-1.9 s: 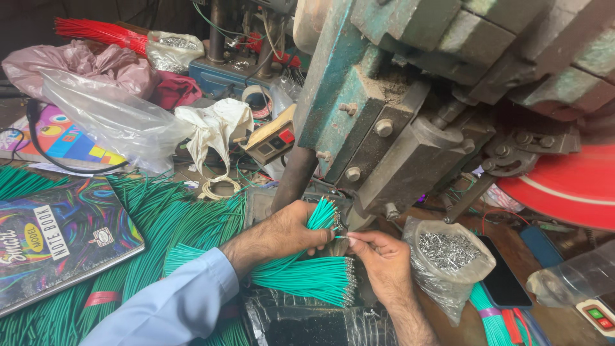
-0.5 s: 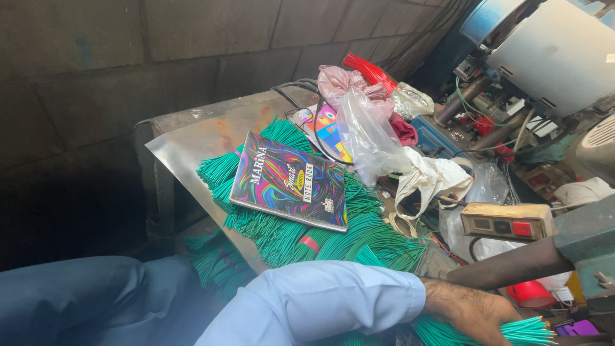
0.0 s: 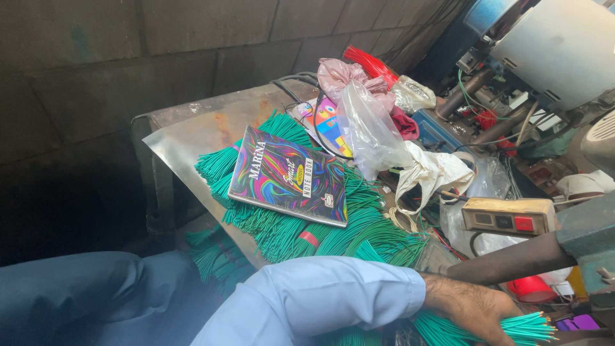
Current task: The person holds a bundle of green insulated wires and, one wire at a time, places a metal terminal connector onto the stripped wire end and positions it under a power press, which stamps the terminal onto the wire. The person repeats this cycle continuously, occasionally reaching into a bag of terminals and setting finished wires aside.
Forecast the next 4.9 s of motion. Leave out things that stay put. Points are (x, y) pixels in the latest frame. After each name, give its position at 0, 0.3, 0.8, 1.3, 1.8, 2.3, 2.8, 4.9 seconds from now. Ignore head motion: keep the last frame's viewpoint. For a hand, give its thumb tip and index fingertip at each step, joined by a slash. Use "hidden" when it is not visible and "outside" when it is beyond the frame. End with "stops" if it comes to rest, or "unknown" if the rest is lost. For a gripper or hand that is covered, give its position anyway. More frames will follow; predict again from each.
bundle of green wires: (521, 329) (519, 330) (527, 327) (538, 334) (522, 331) (497, 323) (539, 338) (522, 328)
left hand: outside/(519, 342) outside outside outside outside outside/(491, 339) outside outside

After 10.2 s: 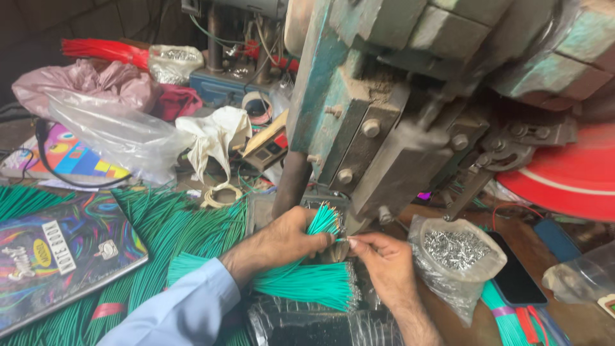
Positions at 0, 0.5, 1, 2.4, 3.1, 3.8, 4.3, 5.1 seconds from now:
small metal terminal: hidden hidden hidden hidden (375, 288) (344, 239) (344, 239) hidden
right hand: (354, 245)/(349, 239) (376, 290)/(372, 283) (362, 246)/(358, 237) (383, 290)/(382, 287) (385, 287)/(384, 283) (353, 243)/(348, 237) (350, 242)/(347, 238) (378, 285)/(373, 279)

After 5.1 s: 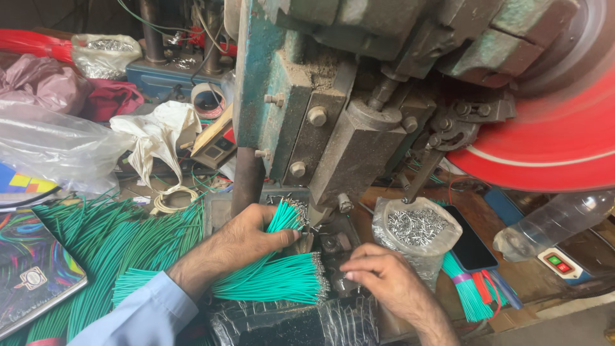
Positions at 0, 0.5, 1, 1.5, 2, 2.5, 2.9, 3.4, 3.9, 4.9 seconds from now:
bundle of green wires: (284, 221) (283, 221) (283, 221) (272, 229) (286, 222) (287, 221) (287, 212) (286, 210) (280, 222) (286, 226)
left hand: (296, 239)/(292, 243) (292, 237)/(289, 242) (295, 237)/(291, 241) (288, 249)/(289, 239) (303, 239)/(299, 224) (299, 235)/(290, 216) (295, 228)/(300, 220) (290, 225)/(294, 223) (291, 241)/(293, 226) (303, 241)/(297, 246)
right hand: (347, 273)/(341, 267) (323, 237)/(317, 228) (316, 235)/(311, 230) (507, 216)/(510, 210) (606, 176)/outside (592, 61)/(578, 68) (359, 159)/(348, 162) (342, 174)/(333, 178) (477, 193)/(469, 198) (568, 281)/(557, 280)

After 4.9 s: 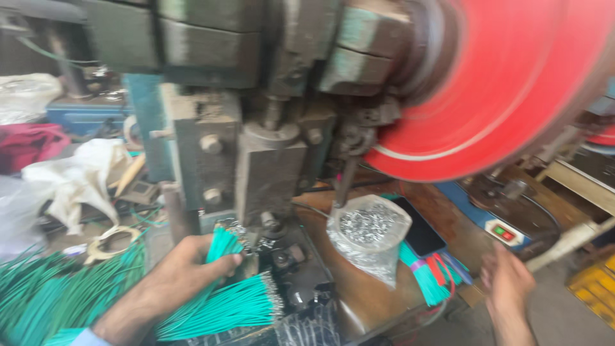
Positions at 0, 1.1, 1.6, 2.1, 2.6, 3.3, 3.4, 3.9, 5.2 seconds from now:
left hand: (241, 260)/(239, 265) (233, 269)/(231, 271) (231, 265)/(229, 270) (231, 268)/(234, 265) (227, 265)/(230, 265) (228, 259)/(229, 263) (228, 260)/(228, 264) (231, 266)/(231, 267) (226, 259)/(228, 264)
right hand: (497, 246)/(490, 247) (359, 232)/(355, 223) (328, 275)/(324, 271) (309, 293)/(304, 287) (296, 264)/(290, 261) (257, 254)/(252, 249) (257, 254)/(253, 249) (285, 284)/(279, 277) (257, 255)/(254, 250)

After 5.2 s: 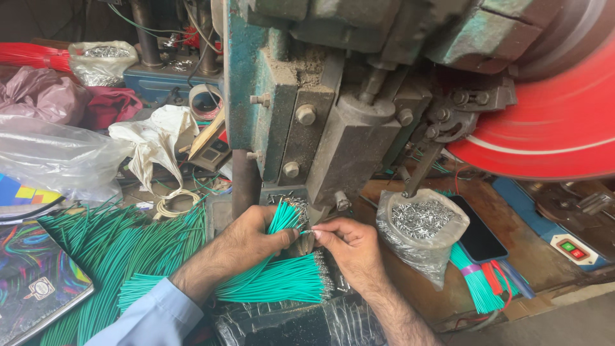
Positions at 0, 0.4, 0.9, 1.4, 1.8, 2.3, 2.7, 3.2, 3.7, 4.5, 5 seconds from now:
small metal terminal: hidden hidden (341, 289) (316, 235) (312, 232) hidden hidden hidden hidden hidden hidden
left hand: (294, 235)/(292, 240) (300, 241)/(297, 242) (303, 249)/(300, 245) (296, 239)/(296, 239) (298, 234)/(292, 240) (297, 235)/(289, 243) (300, 240)/(294, 241) (294, 235)/(292, 240) (300, 236)/(293, 241) (296, 238)/(290, 242) (294, 236)/(292, 239)
right hand: (318, 235)/(314, 230) (348, 275)/(344, 266) (346, 285)/(344, 277) (329, 237)/(322, 227) (319, 234)/(314, 230) (341, 254)/(331, 246) (351, 263)/(348, 258) (319, 234)/(314, 227) (317, 235)/(313, 233) (342, 247)/(336, 241) (318, 233)/(314, 229)

